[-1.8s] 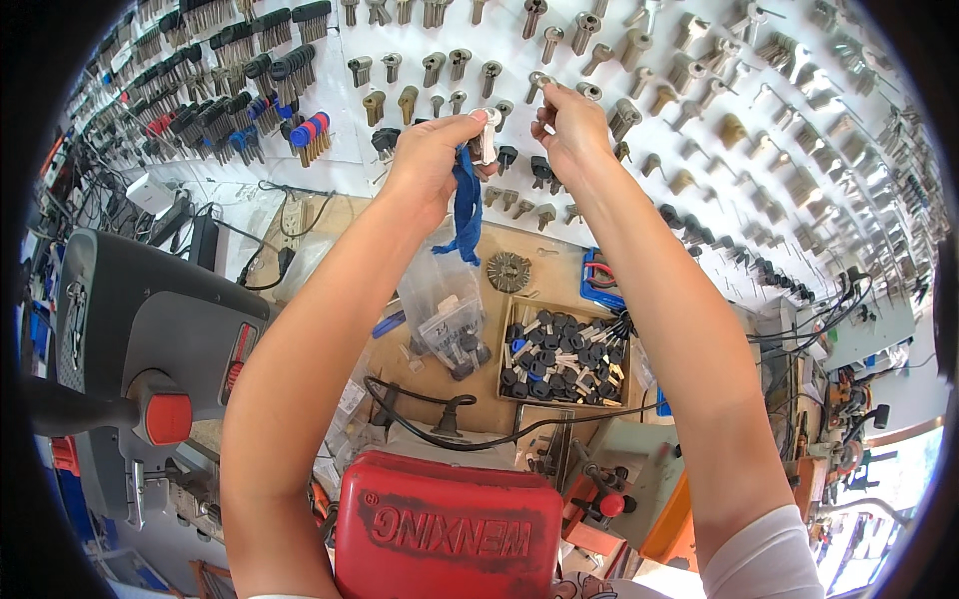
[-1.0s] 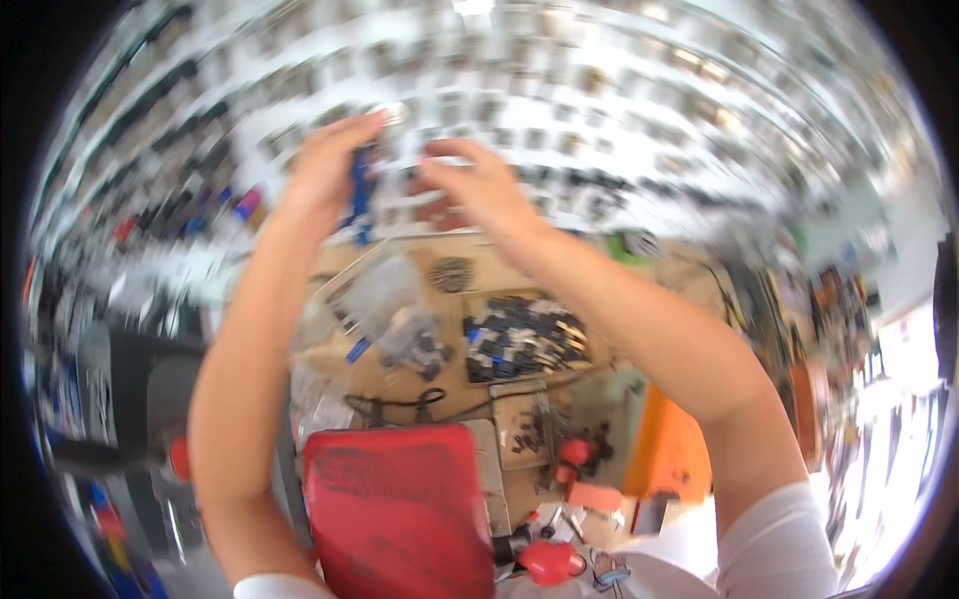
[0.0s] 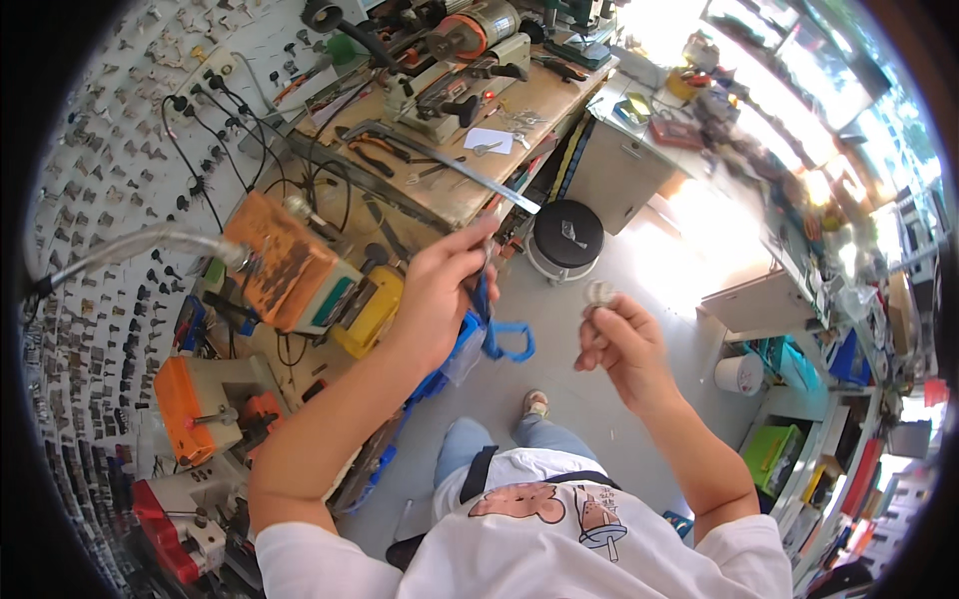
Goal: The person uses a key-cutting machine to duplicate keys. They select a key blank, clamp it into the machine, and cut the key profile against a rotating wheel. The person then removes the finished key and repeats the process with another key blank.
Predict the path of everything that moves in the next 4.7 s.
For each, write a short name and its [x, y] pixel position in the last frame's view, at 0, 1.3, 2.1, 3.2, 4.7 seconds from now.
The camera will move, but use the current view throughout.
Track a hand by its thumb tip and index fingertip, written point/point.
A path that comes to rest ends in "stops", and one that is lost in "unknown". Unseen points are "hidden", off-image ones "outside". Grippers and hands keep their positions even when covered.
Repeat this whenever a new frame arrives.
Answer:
keys on a ring with blue strap: [489, 311] [556, 100] stops
silver original key: hidden [599, 119] [455, 97] [418, 215] hidden
left hand: [479, 250]/[498, 227] [603, 120]/[595, 118] [443, 100]/[441, 103] [414, 220]/[412, 222] [569, 425]/[566, 424]
right hand: [598, 311]/[581, 312] [610, 123]/[608, 129] [524, 94]/[518, 98] [626, 253]/[622, 261] [551, 309]/[560, 307]

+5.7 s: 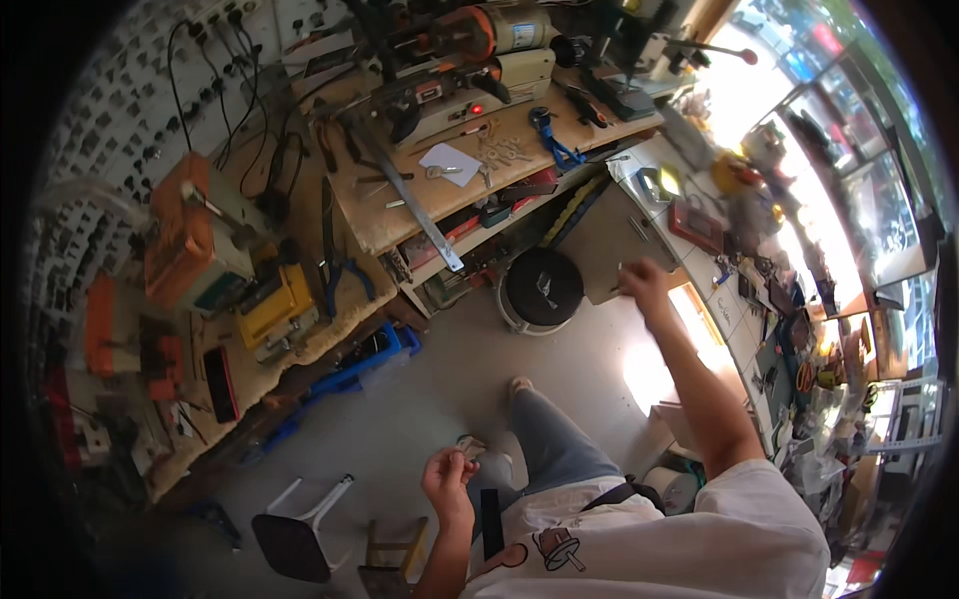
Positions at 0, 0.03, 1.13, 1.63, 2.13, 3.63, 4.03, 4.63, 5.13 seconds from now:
silver round-headed key blank: [619, 270] [616, 242] [562, 110] hidden hidden hidden hidden hidden [549, 112]
silver original key: [468, 454] [456, 452] [559, 166] [364, 117] [374, 130] [378, 129] [377, 130] [375, 131] [351, 153]
black clamp wing knob: [405, 120] [405, 120] [405, 120] [405, 120] [394, 130] [393, 136] stops
left hand: [458, 452]/[457, 448] [448, 443]/[447, 438] [544, 166]/[549, 161] [355, 127]/[356, 119] [366, 138]/[368, 130] [365, 139]/[367, 128] [365, 140]/[367, 130] [363, 142]/[363, 131] [335, 155]/[337, 152]
right hand: [611, 286]/[611, 283] [612, 256]/[612, 253] [579, 138]/[575, 142] [457, 160]/[462, 146] [399, 168]/[417, 149] [405, 176]/[405, 138] [403, 170]/[408, 135] [400, 150]/[411, 143] [481, 158]/[476, 167]

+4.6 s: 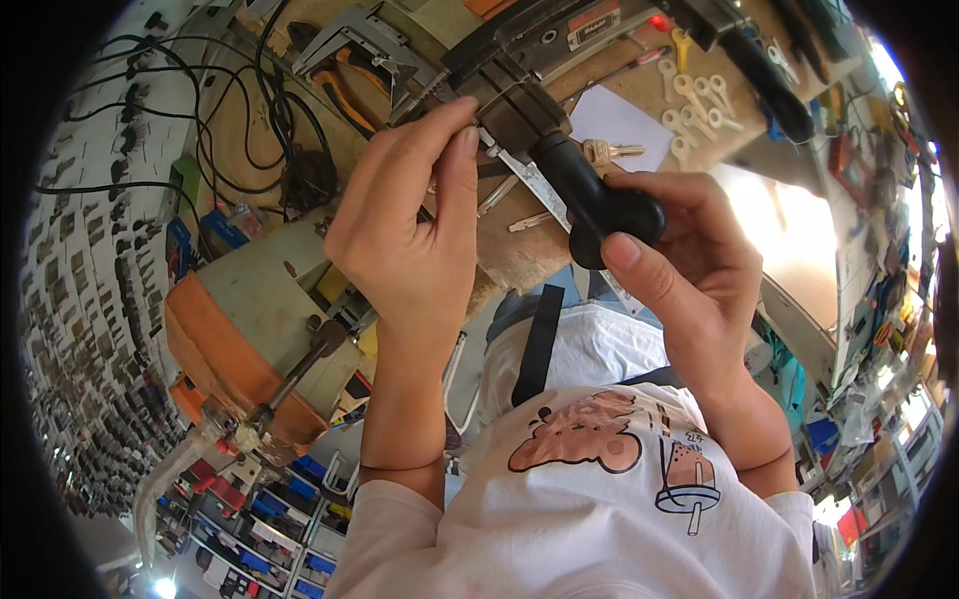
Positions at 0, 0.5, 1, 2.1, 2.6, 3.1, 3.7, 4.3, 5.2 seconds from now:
silver round-headed key blank: hidden [822, 70] [799, 80] outside outside outside outside outside outside
silver original key: [485, 102] [433, 141] hidden hidden hidden hidden hidden hidden [380, 60]
metal key machine carriage: [572, 30] [572, 30] [572, 30] [572, 30] [572, 30] [572, 30] [572, 30] [572, 30] outside
black clamp wing knob: [611, 219] [617, 222] [617, 222] [617, 222] [617, 222] [617, 222] [617, 222] [617, 222] [458, 31]
black clamp wing knob: [782, 105] [782, 105] [782, 105] [774, 119] [764, 119] [764, 122] [765, 117] [758, 118] hidden
left hand: [465, 136]/[455, 113] [404, 172]/[398, 151] [457, 132]/[447, 104] [634, 15]/outside unknown
right hand: [610, 241]/[616, 178] [728, 184]/[706, 174] [795, 92]/[798, 84] [771, 164]/[780, 101] [758, 154]/[775, 98] [796, 114]/[779, 67] [797, 95]/[732, 60] [718, 149]/[761, 60] outside

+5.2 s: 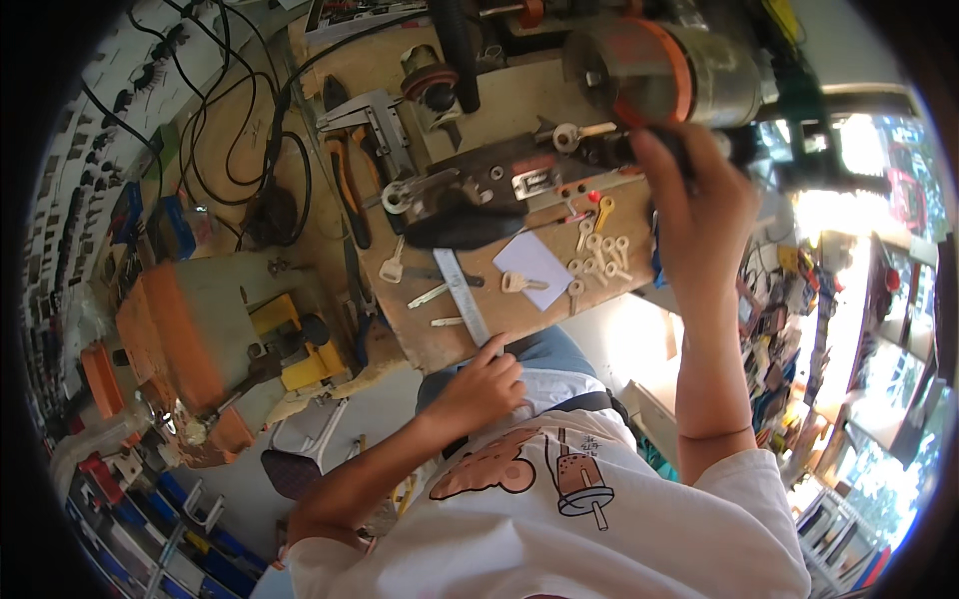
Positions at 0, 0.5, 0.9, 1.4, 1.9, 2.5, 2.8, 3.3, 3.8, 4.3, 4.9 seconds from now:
metal key machine carriage: [502, 180] [509, 177] [504, 186] [509, 185] [512, 179] [521, 170] stops
black clamp wing knob: [465, 226] [449, 244] [429, 282] [455, 268] [454, 232] [422, 239] stops
black clamp wing knob: [671, 151] [646, 180] [655, 200] stops
left hand: [513, 404]/[504, 392] [448, 373]/[405, 335] [458, 294]/[381, 253] [494, 299]/[394, 252] [472, 259]/[394, 209] [560, 94]/[555, 82] [561, 99]/[546, 102] [427, 93]/[362, 124] [420, 89]/[356, 145] [555, 86]/[529, 79] [405, 29]/[359, 73]
right hand: [627, 139]/[650, 142] [619, 190]/[636, 150] [787, 108]/[772, 98] [768, 126]/[756, 115] [766, 166]/[754, 148] [783, 153]/[769, 129] [774, 158]/[768, 136] [770, 153]/[767, 138] [766, 151]/[759, 138] [764, 150]/[757, 135] [766, 158]/[760, 147]

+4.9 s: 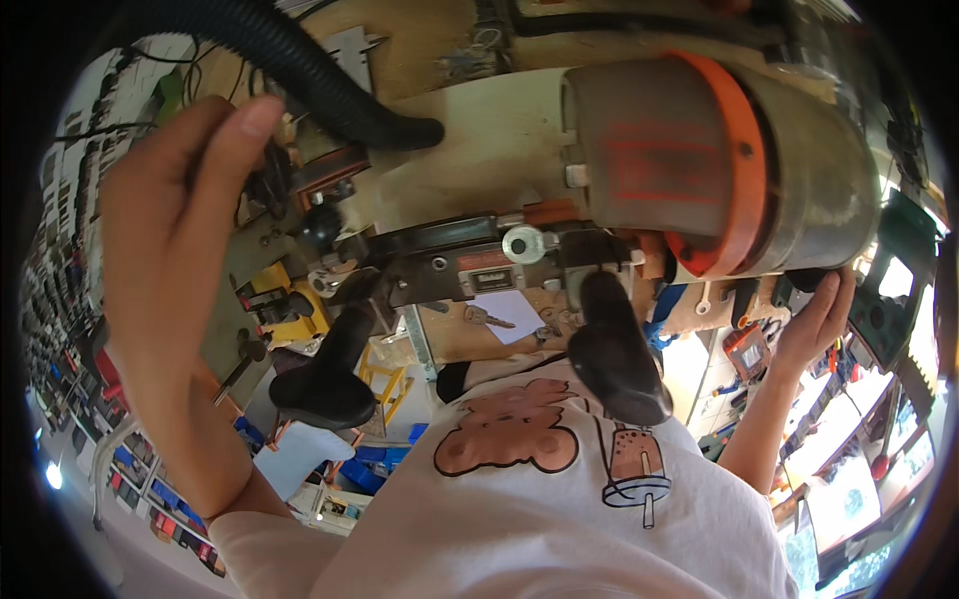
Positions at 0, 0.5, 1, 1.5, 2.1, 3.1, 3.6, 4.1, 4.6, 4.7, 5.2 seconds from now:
left hand: [273, 110]/[254, 154] [356, 146]/[286, 205] [550, 143]/[528, 152] [363, 157]/[281, 206] [328, 150]/[300, 206] [344, 236]/[302, 204] [303, 252]/[304, 199] [314, 241]/[305, 200] [346, 214]/[325, 171] [533, 200]/[548, 129] [336, 189]/[320, 209]
right hand: [835, 274]/[838, 251] [837, 271]/[836, 242] [835, 273]/[836, 242] [836, 270]/[836, 242] [833, 265]/[831, 234] [834, 267]/[833, 240] [836, 266]/[829, 239] [835, 266]/[832, 235] [836, 268]/[832, 238] [836, 258]/[832, 228] [842, 279]/[847, 243]

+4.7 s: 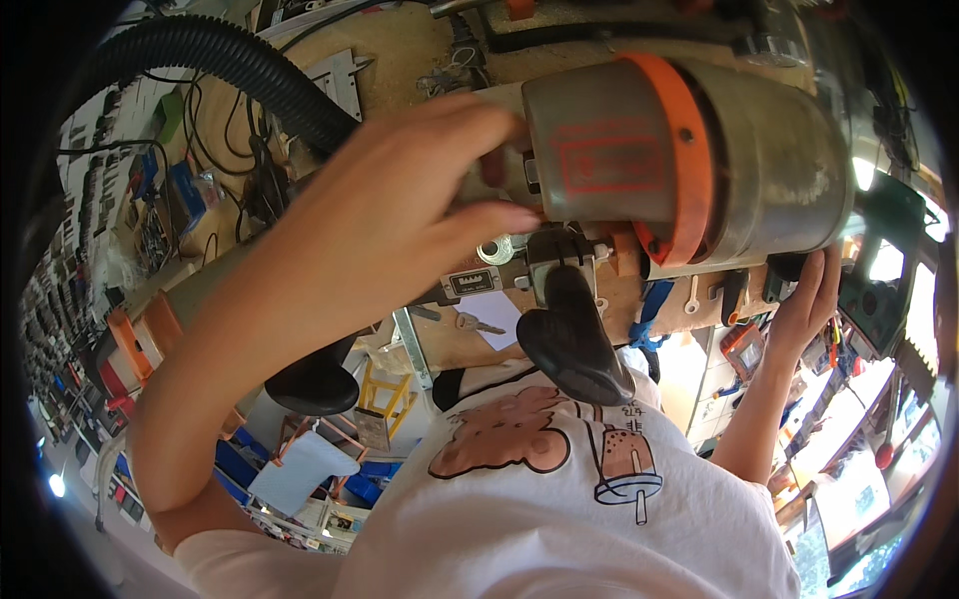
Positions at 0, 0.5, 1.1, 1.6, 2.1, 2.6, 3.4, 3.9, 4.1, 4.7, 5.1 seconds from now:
keys on a ring with blue strap: [649, 311] [649, 311] [649, 311] [649, 311] [649, 311] [649, 311] [649, 311] [662, 330] [666, 420] [591, 532] [481, 550]
silver round-headed key blank: [501, 249] [501, 249] [537, 286] hidden hidden hidden hidden hidden hidden hidden hidden
silver original key: [325, 276] [325, 276] [348, 331] [370, 308] [526, 359] [657, 396] [667, 348] [672, 321] [674, 310] [674, 310] hidden
metal key machine carriage: [454, 282] [454, 282] [476, 264] [474, 287] stops
black clamp wing knob: [312, 385] [312, 385] [312, 385] [430, 434] [422, 416] stops
black clamp wing knob: [574, 350] [574, 350] [577, 399] [578, 422] stops
left hand: [503, 202]/[516, 137] [325, 193]/[314, 213] [359, 343]/[323, 325] [368, 311]/[365, 299] [332, 375]/[322, 369] [610, 466]/[639, 429] [515, 425]/[516, 407] [541, 444]/[552, 435] [629, 456]/[649, 440] [590, 551]/[596, 533] [473, 578]/[481, 565]
right hand: [822, 249]/[817, 220] [828, 269]/[833, 233] [576, 418]/[581, 375] [433, 416]/[422, 367] [463, 462]/[492, 453] [672, 396]/[666, 390] [678, 265]/[688, 250] [691, 342]/[688, 330] [689, 454]/[693, 434] [625, 572]/[638, 579] [507, 597]/[528, 585]

